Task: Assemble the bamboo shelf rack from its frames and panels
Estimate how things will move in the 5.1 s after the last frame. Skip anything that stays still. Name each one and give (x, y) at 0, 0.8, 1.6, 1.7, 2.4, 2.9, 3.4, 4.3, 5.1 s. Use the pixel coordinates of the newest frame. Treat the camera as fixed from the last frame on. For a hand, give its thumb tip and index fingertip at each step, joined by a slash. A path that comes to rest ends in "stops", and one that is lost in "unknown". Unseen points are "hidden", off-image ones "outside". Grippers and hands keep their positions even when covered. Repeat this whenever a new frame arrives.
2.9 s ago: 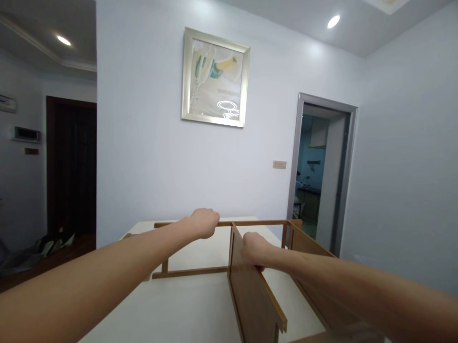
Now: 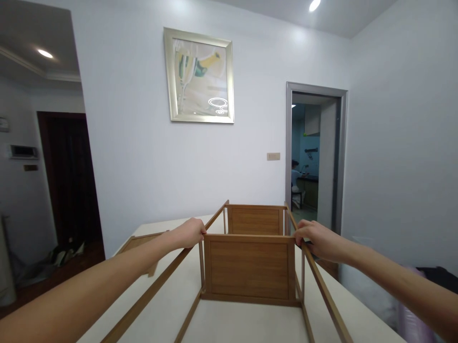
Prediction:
bamboo rack frame: (255, 224) (223, 237) (222, 238) (221, 237) (215, 237) (222, 235) stops
bamboo shelf panel: (249, 269) (229, 296) stops
left hand: (200, 238)/(204, 244) (172, 266)/(176, 261) (162, 275)/(164, 263) (173, 289)/(176, 272) (183, 305)/(182, 296) (184, 306)/(184, 298) (188, 319)/(188, 304) stops
right hand: (307, 243)/(299, 246) (281, 250)/(278, 251) (271, 282)/(274, 274) (272, 282)/(274, 274) (270, 294)/(267, 287) (274, 300)/(279, 294) (272, 301)/(273, 290) (279, 312)/(279, 299) (278, 317)/(271, 300)

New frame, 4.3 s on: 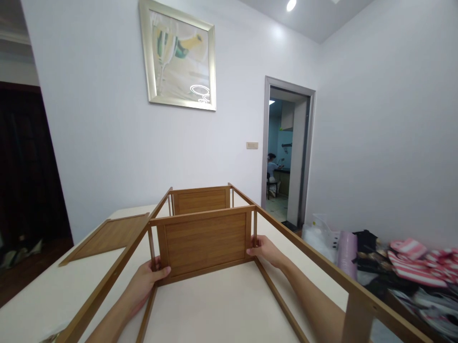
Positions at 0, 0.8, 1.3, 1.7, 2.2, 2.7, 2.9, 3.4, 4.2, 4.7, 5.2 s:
bamboo rack frame: (201, 203) (201, 204) (200, 200) (196, 199) (189, 199) stops
bamboo shelf panel: (206, 244) (207, 244) (206, 239) (199, 239) (197, 238) (197, 240) (196, 239) (198, 237) (198, 240) stops
left hand: (173, 265)/(171, 256) (173, 266)/(171, 257) (172, 260)/(172, 252) (165, 259)/(164, 253) (165, 257)/(161, 251) (164, 259)/(161, 253) (165, 261)/(161, 253) (164, 263)/(162, 253) stops
right hand: (246, 250)/(247, 245) (245, 252)/(241, 246) (237, 244)/(240, 242) (233, 243)/(239, 243) (232, 243)/(237, 243) (235, 246)/(237, 242) (237, 246)/(237, 241) (236, 241)/(236, 241) (236, 242)/(237, 243) stops

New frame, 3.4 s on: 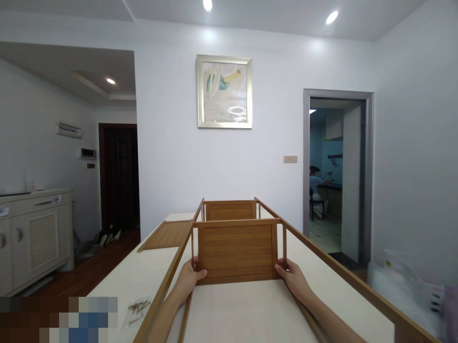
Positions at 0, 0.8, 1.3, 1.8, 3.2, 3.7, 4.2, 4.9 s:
bamboo shelf panel: (238, 251) (237, 253) (235, 256) (236, 256) (247, 254) stops
left hand: (208, 270)/(207, 260) (208, 273)/(205, 262) (207, 273)/(205, 262) (208, 273)/(206, 262) (215, 278)/(210, 265) (213, 279)/(209, 266) unknown

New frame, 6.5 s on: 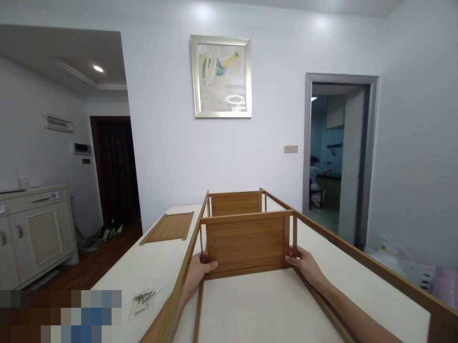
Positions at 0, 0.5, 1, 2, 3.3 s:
left hand: (218, 262)/(213, 255) (217, 263)/(213, 256) (216, 270)/(213, 257) (216, 270)/(214, 258) (196, 261)/(195, 248)

